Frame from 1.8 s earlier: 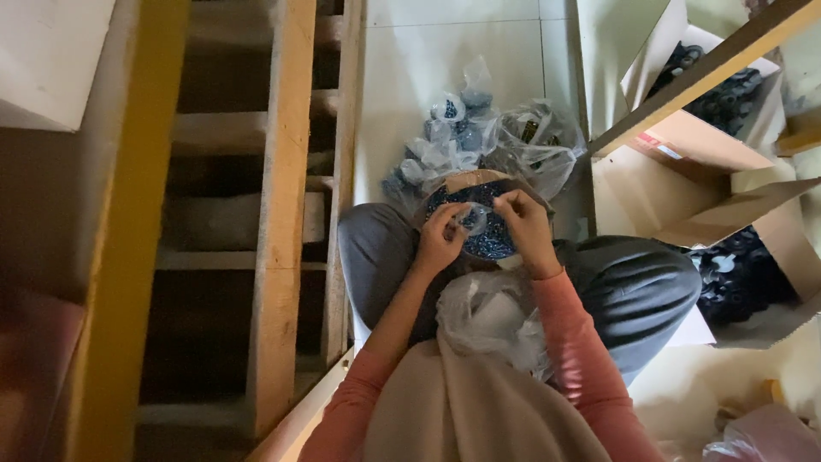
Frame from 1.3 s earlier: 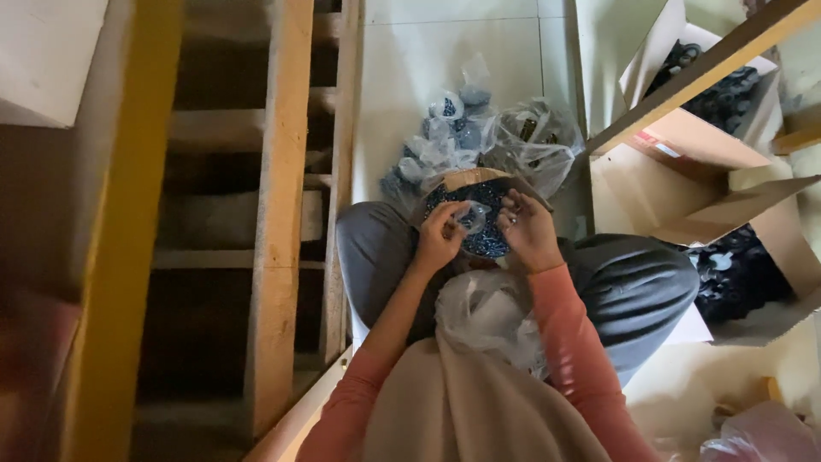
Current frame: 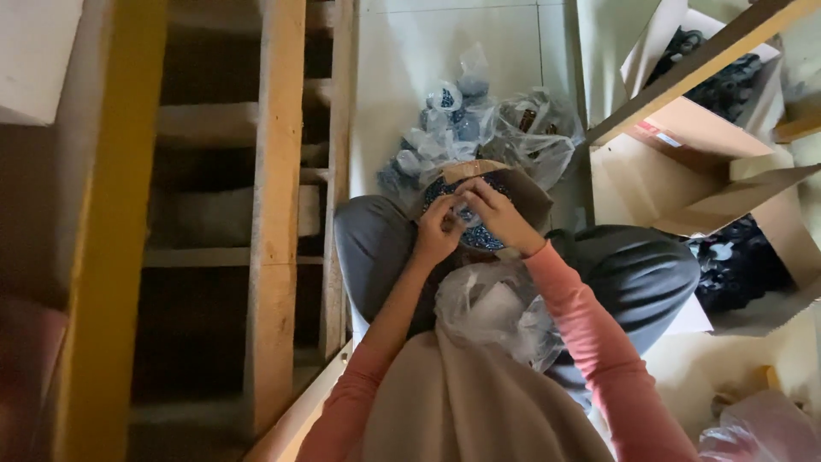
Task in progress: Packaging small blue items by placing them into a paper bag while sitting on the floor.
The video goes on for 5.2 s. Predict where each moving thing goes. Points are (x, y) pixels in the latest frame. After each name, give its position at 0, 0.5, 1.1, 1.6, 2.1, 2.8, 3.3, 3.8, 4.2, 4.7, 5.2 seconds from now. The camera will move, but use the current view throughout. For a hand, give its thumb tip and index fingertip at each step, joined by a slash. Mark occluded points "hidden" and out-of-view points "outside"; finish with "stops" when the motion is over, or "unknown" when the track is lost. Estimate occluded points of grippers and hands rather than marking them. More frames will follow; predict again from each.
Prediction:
small clear plastic bag: (467, 213) (469, 213) (466, 207) (458, 189) (463, 187) (462, 198) (461, 201) (457, 203) (457, 202) (456, 209) (460, 201)
left hand: (457, 214)/(467, 196) (458, 213)/(464, 197) (449, 212)/(462, 193) (440, 200)/(451, 180) (445, 200)/(454, 181) (446, 206)/(459, 187) (447, 207)/(459, 187) stops
right hand: (462, 193)/(454, 189) (471, 190)/(462, 187) (480, 204)/(484, 202) (476, 203)/(478, 186) (478, 213)/(484, 212) (479, 238)/(474, 228) (492, 202)/(480, 203) (457, 206)/(456, 199) (485, 214)/(479, 199) (456, 189)/(460, 184) (471, 184)/(483, 181)

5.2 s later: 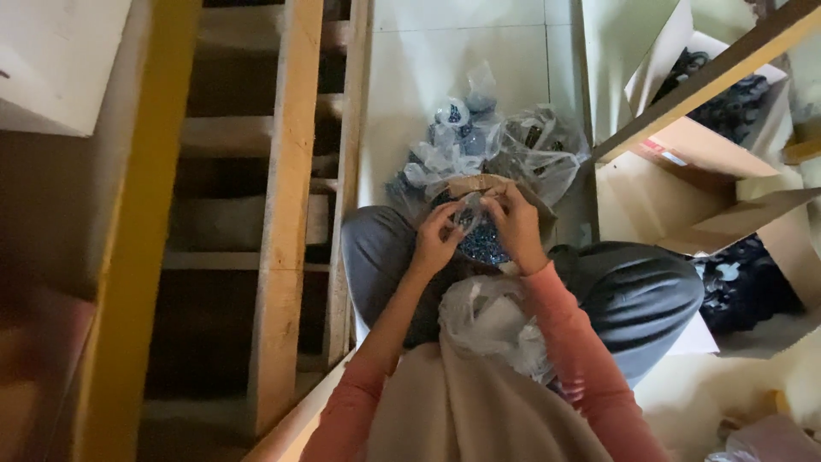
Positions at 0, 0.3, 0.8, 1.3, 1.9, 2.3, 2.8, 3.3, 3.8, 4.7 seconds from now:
small clear plastic bag: (468, 214) (476, 222) (489, 221) (493, 227) (498, 232) (495, 229) (471, 229) (450, 254) (455, 251) (458, 253)
left hand: (459, 224)/(463, 204) (469, 227)/(478, 207) (481, 233)/(484, 205) (489, 220)/(481, 186) (498, 221)/(493, 181) (494, 223)/(492, 184) (458, 246)/(457, 205) (441, 271)/(433, 242) (444, 268)/(437, 241) (448, 269)/(440, 243)
right hand: (479, 197)/(492, 195) (472, 216)/(481, 207) (528, 194)/(517, 180) (498, 204)/(486, 187) (511, 207)/(489, 187) (508, 211)/(482, 191) (493, 262)/(483, 250) (493, 310)/(486, 299) (483, 285)/(481, 276) (480, 286)/(478, 276)

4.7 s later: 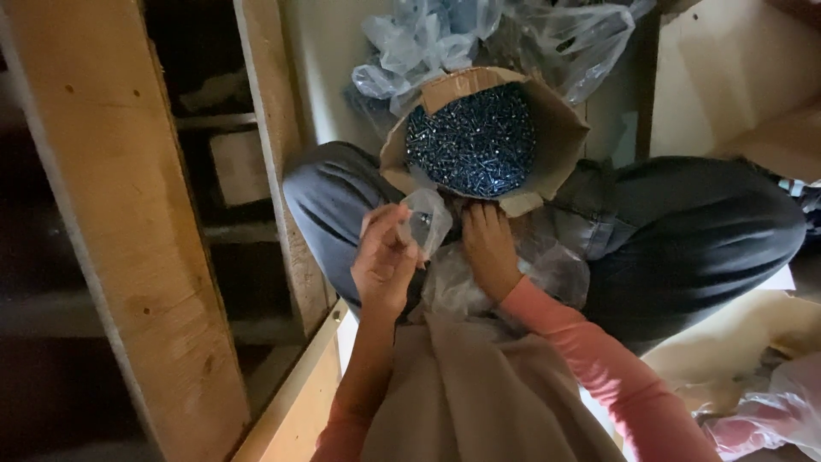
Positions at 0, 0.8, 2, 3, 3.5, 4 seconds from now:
small clear plastic bag: (425, 221) (425, 256) (482, 219) (438, 138) (445, 153) (443, 174)
left hand: (412, 245)/(398, 210) (407, 267)/(409, 242) (432, 164)/(527, 134) (406, 158)/(430, 142) (423, 157)/(440, 142) (425, 187)/(445, 151)
right hand: (472, 227)/(468, 214) (488, 280)/(491, 279) (572, 210)/(559, 216) (464, 179)/(458, 144) (461, 178)/(461, 154) (516, 145)/(501, 148)

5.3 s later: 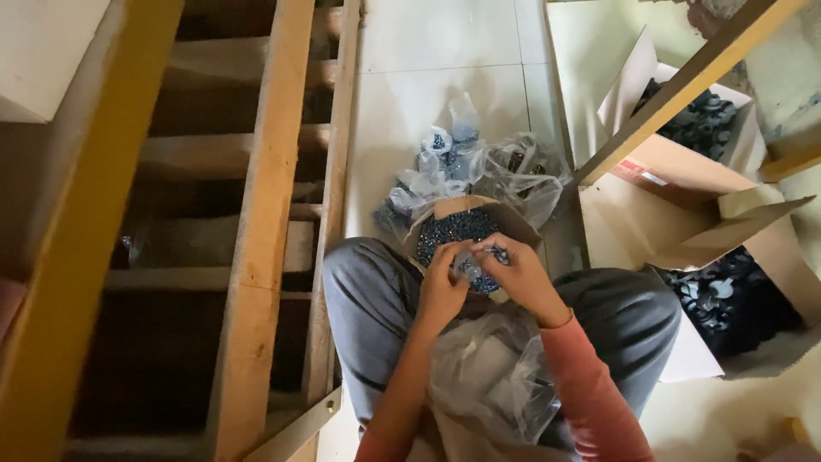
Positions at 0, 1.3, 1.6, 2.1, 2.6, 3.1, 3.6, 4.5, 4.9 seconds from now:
small clear plastic bag: (470, 266) (466, 255) (469, 254) (470, 241) (463, 244) (465, 246) stops
handful of small blue screws: (495, 255) (506, 254) (499, 252) (510, 247) (493, 236) (522, 247) (481, 244) (498, 239) (505, 238)
left hand: (459, 278)/(471, 245) (453, 269)/(466, 234) (453, 269)/(468, 234) (452, 252)/(470, 216) (451, 256)/(466, 220) (450, 259)/(464, 224) (456, 263)/(470, 232) (452, 259)/(469, 225) (452, 261)/(469, 232)
right hand: (478, 253)/(472, 249) (486, 251)/(473, 244) (493, 241)/(488, 236) (507, 238)/(494, 228) (470, 234)/(467, 230) (524, 231)/(503, 229) (478, 254)/(468, 232) (503, 222)/(484, 230) (480, 231)/(470, 241)

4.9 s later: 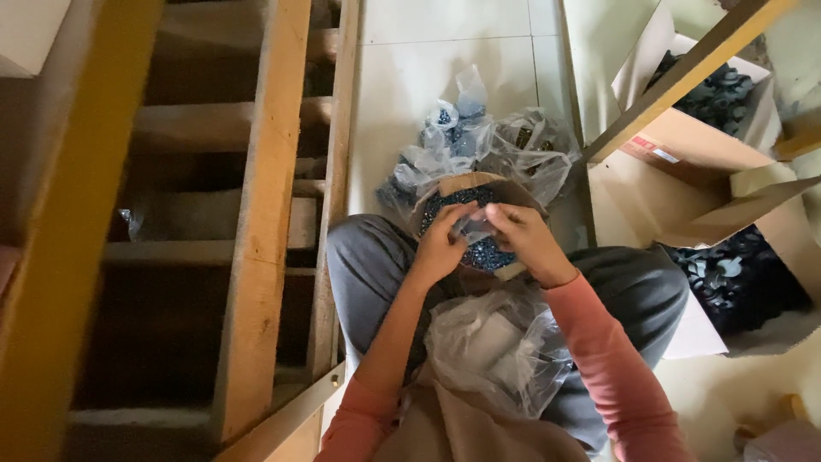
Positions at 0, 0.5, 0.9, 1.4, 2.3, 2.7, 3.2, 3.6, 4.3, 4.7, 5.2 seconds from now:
small clear plastic bag: (475, 226) (477, 226) (476, 227) (478, 228) (478, 229) (475, 225) (471, 209) (470, 209) (468, 225) (467, 227) (477, 235)
handful of small blue screws: (514, 214) (522, 214) (512, 213) (513, 231) (512, 211) (515, 228) (526, 237) hidden hidden hidden hidden
left hand: (458, 237)/(477, 208) (461, 238)/(478, 202) (462, 241)/(478, 204) (461, 244)/(478, 206) (468, 241)/(478, 209) (459, 238)/(476, 201) (454, 222)/(471, 184) (457, 219)/(465, 194) (447, 210)/(451, 221) (450, 201)/(459, 214) (468, 216)/(467, 218)
right hand: (488, 206)/(477, 217) (528, 194)/(516, 197) (489, 207)/(490, 199) (516, 199)/(514, 231) (493, 213)/(494, 202) (521, 209)/(523, 232) (533, 216)/(522, 219) (496, 215)/(492, 221) (479, 235)/(479, 238) (485, 217)/(484, 228) (492, 227)/(485, 226)

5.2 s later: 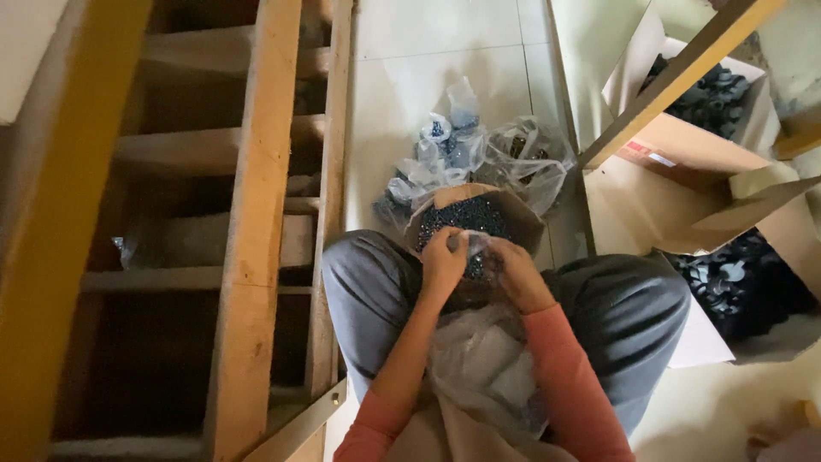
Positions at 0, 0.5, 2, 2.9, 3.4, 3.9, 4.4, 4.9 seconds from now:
right hand: (487, 244)/(481, 242) (495, 228)/(494, 225) (499, 233)/(491, 255) (513, 244)/(504, 248) (497, 258)/(491, 239) (508, 242)/(492, 249) (479, 232)/(479, 231) (467, 241)/(466, 243)

